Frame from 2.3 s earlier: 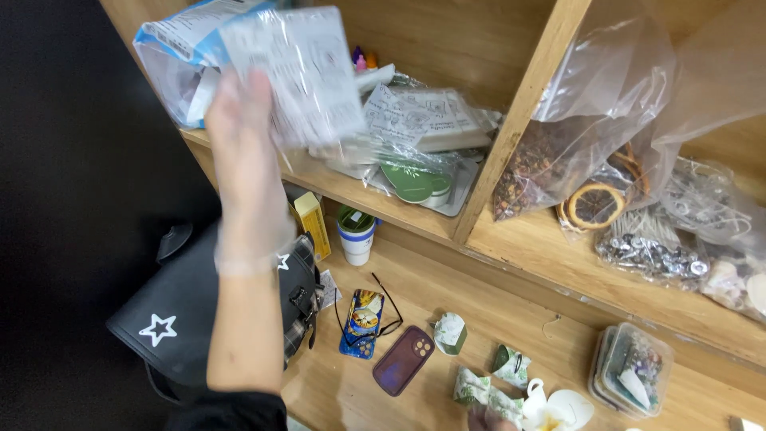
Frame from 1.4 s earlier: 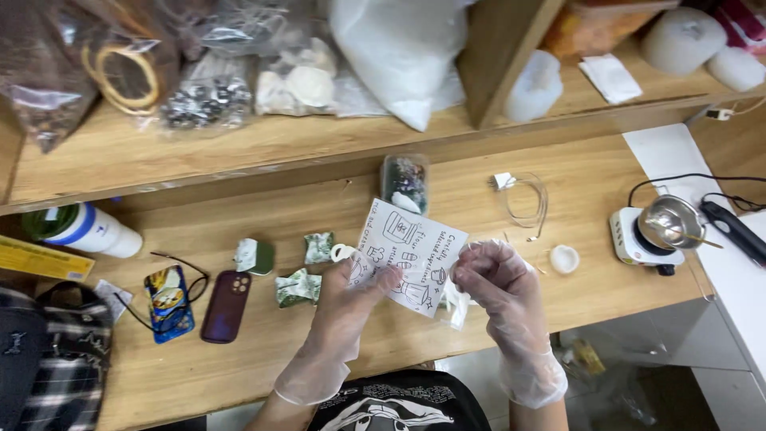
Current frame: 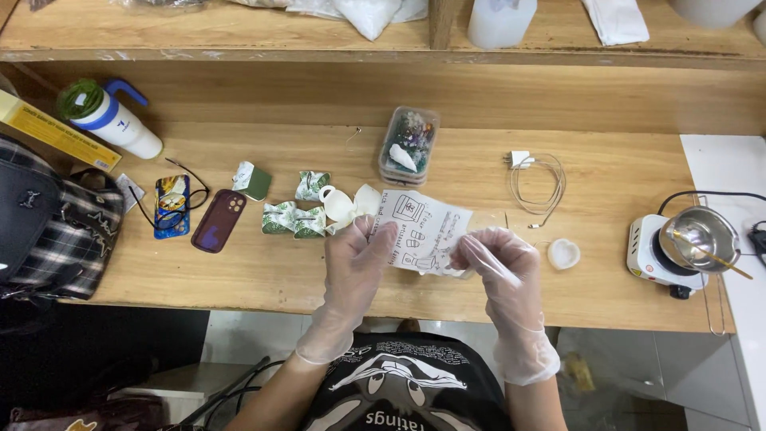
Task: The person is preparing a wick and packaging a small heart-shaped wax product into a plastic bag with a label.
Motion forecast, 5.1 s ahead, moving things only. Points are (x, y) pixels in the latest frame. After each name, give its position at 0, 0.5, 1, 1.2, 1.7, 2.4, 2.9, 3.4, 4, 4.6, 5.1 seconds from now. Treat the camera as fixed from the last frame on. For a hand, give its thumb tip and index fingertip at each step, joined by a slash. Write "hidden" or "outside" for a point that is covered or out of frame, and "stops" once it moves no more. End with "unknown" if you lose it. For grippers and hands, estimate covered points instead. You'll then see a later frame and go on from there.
printed clear plastic bag: (421, 232) (419, 233) (419, 249) (426, 247) (414, 250) (447, 255) (443, 233) (437, 222) (451, 216) (445, 215) (437, 220)
small white wax piece: outside outside outside outside outside outside outside outside (530, 204) (485, 189) (472, 212)
left hand: (394, 232)/(397, 238) (410, 235)/(399, 226) (408, 241)/(410, 238) (408, 240)/(417, 235) (390, 219)/(420, 237) (430, 285)/(453, 197) (424, 272)/(437, 173) (428, 258)/(443, 156) (445, 252)/(457, 148) (443, 253)/(449, 150) (434, 254)/(434, 153)
right hand: (468, 243)/(466, 245) (451, 256)/(445, 242) (447, 259)/(448, 242) (449, 259)/(449, 245) (488, 235)/(427, 235) (485, 217)/(427, 233) (585, 167)/(561, 161) outside (520, 240)/(507, 173) (503, 213)/(494, 193) (494, 228)/(485, 194)

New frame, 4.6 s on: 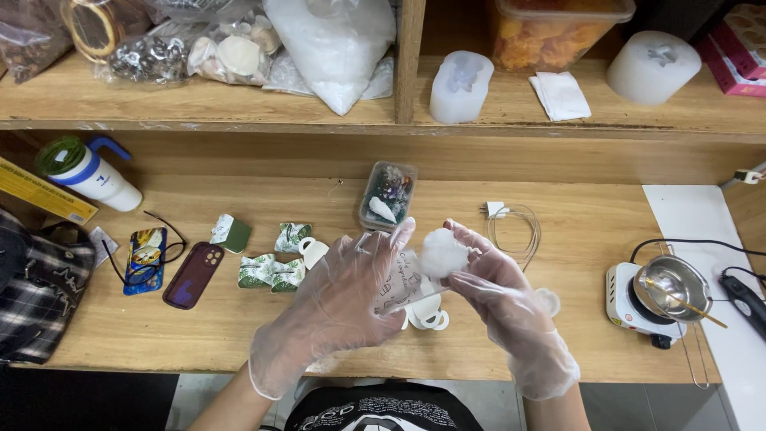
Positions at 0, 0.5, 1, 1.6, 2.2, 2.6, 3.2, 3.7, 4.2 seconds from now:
printed clear plastic bag: (402, 281) (396, 285) (406, 299) (402, 296) (391, 331) (391, 327) (396, 310) (391, 314) (389, 347)
small white wax piece: (443, 254) (431, 275) (429, 271) (408, 287) hidden hidden (393, 311) (392, 309) (399, 325)
left hand: (401, 318)/(405, 219) (394, 319)/(393, 220) (395, 330)/(407, 232) (414, 328)/(410, 229) (407, 296)/(421, 273) (405, 301)/(409, 295) (410, 284)/(406, 285) (399, 269)/(398, 275) (399, 267)/(399, 274)
right hand: (460, 276)/(453, 256) (452, 292)/(444, 256) (447, 293)/(445, 255) (429, 306)/(430, 272) (436, 315)/(428, 281) (426, 318)/(421, 289) (417, 311)/(415, 297) (418, 310)/(408, 294) (434, 289)/(422, 291)

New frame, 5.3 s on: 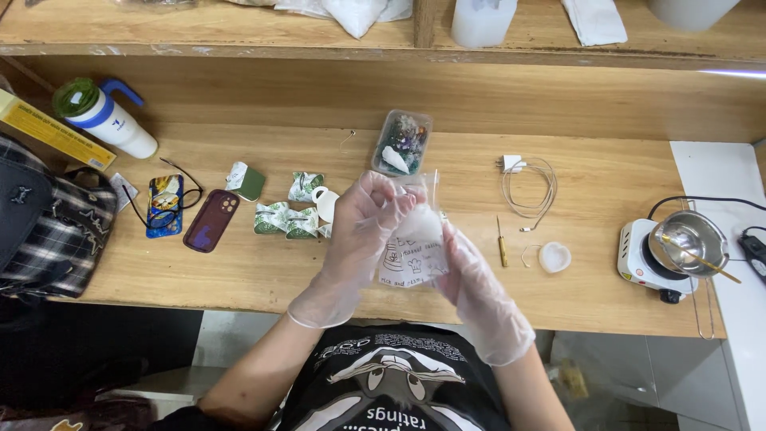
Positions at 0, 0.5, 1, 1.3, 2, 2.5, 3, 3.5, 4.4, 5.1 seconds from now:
printed clear plastic bag: (412, 242) (424, 245) (422, 249) (424, 263) (427, 280) (424, 244) (428, 230) (421, 243) (416, 271) (412, 274)
small white wax piece: (419, 230) (426, 225) (422, 233) (428, 252) (431, 267) (423, 249) (425, 238) (418, 251) hidden hidden
left hand: (405, 202)/(397, 201) (405, 202)/(394, 204) (409, 209)/(398, 221) (419, 234)/(407, 230) (423, 242)/(397, 232) (412, 215)/(400, 210) (397, 214)/(410, 227) (397, 216)/(406, 217) (415, 238)/(414, 237) (417, 246)/(416, 243)
right hand: (452, 236)/(422, 214) (453, 250)/(443, 221) (446, 263)/(451, 211) (454, 248)/(437, 225) (459, 229)/(463, 221) (449, 231)/(440, 231) (458, 218)/(451, 210) (452, 228)/(448, 220) (422, 250)/(420, 235) (434, 253)/(429, 247)

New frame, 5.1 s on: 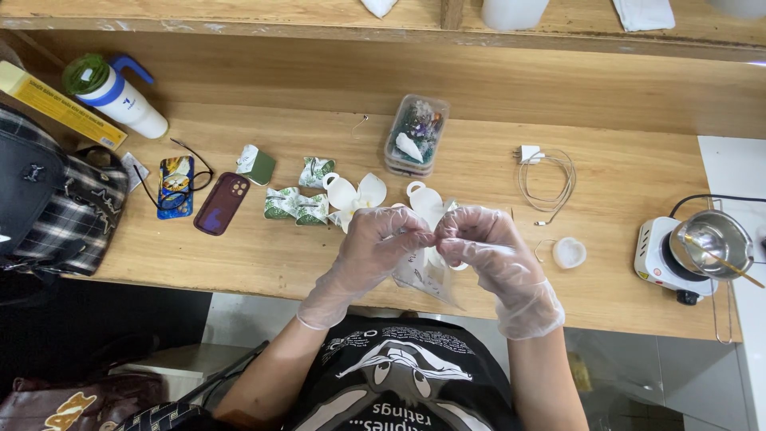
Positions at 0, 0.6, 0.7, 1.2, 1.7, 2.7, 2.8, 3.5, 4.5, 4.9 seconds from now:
printed clear plastic bag: (425, 268) (420, 260) (423, 261) (411, 247) (423, 258) (356, 218) (359, 216) (416, 217) (430, 214) (432, 210)
small white wax piece: hidden hidden hidden hidden hidden (351, 229) (354, 227) (415, 228) (428, 221) (432, 215)
left hand: (430, 240)/(429, 237) (424, 233)/(423, 231) (427, 235)/(427, 231) (416, 220)/(415, 223) (427, 229)/(426, 230) (330, 182)/(334, 189) (334, 182)/(337, 191) (379, 187)/(383, 195) (405, 207)/(404, 174) (405, 200)/(406, 185)
right hand: (448, 248)/(443, 241) (455, 231)/(440, 221) (448, 234)/(439, 229) (481, 220)/(475, 219) (446, 229)/(441, 232) (497, 235)/(511, 218) (501, 226)/(508, 226) (454, 206)/(450, 203) (466, 204)/(461, 181) (472, 209)/(459, 193)

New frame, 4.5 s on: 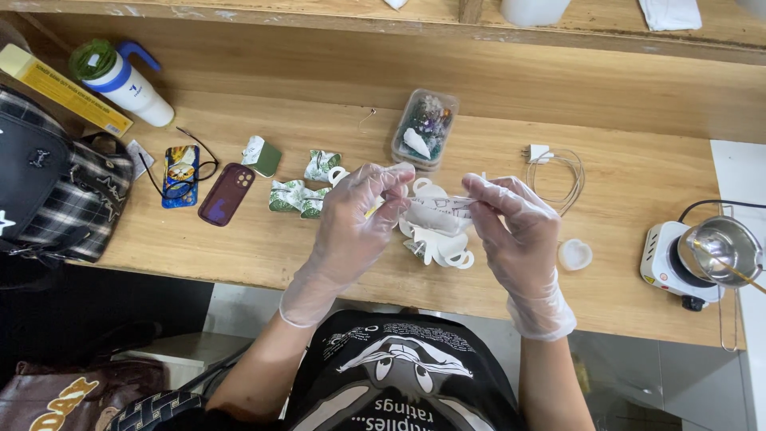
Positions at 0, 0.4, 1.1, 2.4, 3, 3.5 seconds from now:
printed clear plastic bag: (436, 212) (437, 208) (485, 217) (425, 229) (428, 207) (352, 238)
small white wax piece: (433, 219) (437, 213) (483, 224) (418, 243) (432, 225) (352, 242)
left hand: (411, 204)/(411, 171) (411, 197)/(413, 182) (447, 201)/(449, 204) (394, 193)/(400, 197) (419, 221)/(413, 213) (349, 253)/(348, 250)
right hand: (473, 203)/(469, 179) (479, 208)/(466, 191) (534, 223)/(539, 215) (533, 210)/(529, 209) (461, 198)/(446, 194) (495, 254)/(490, 246)

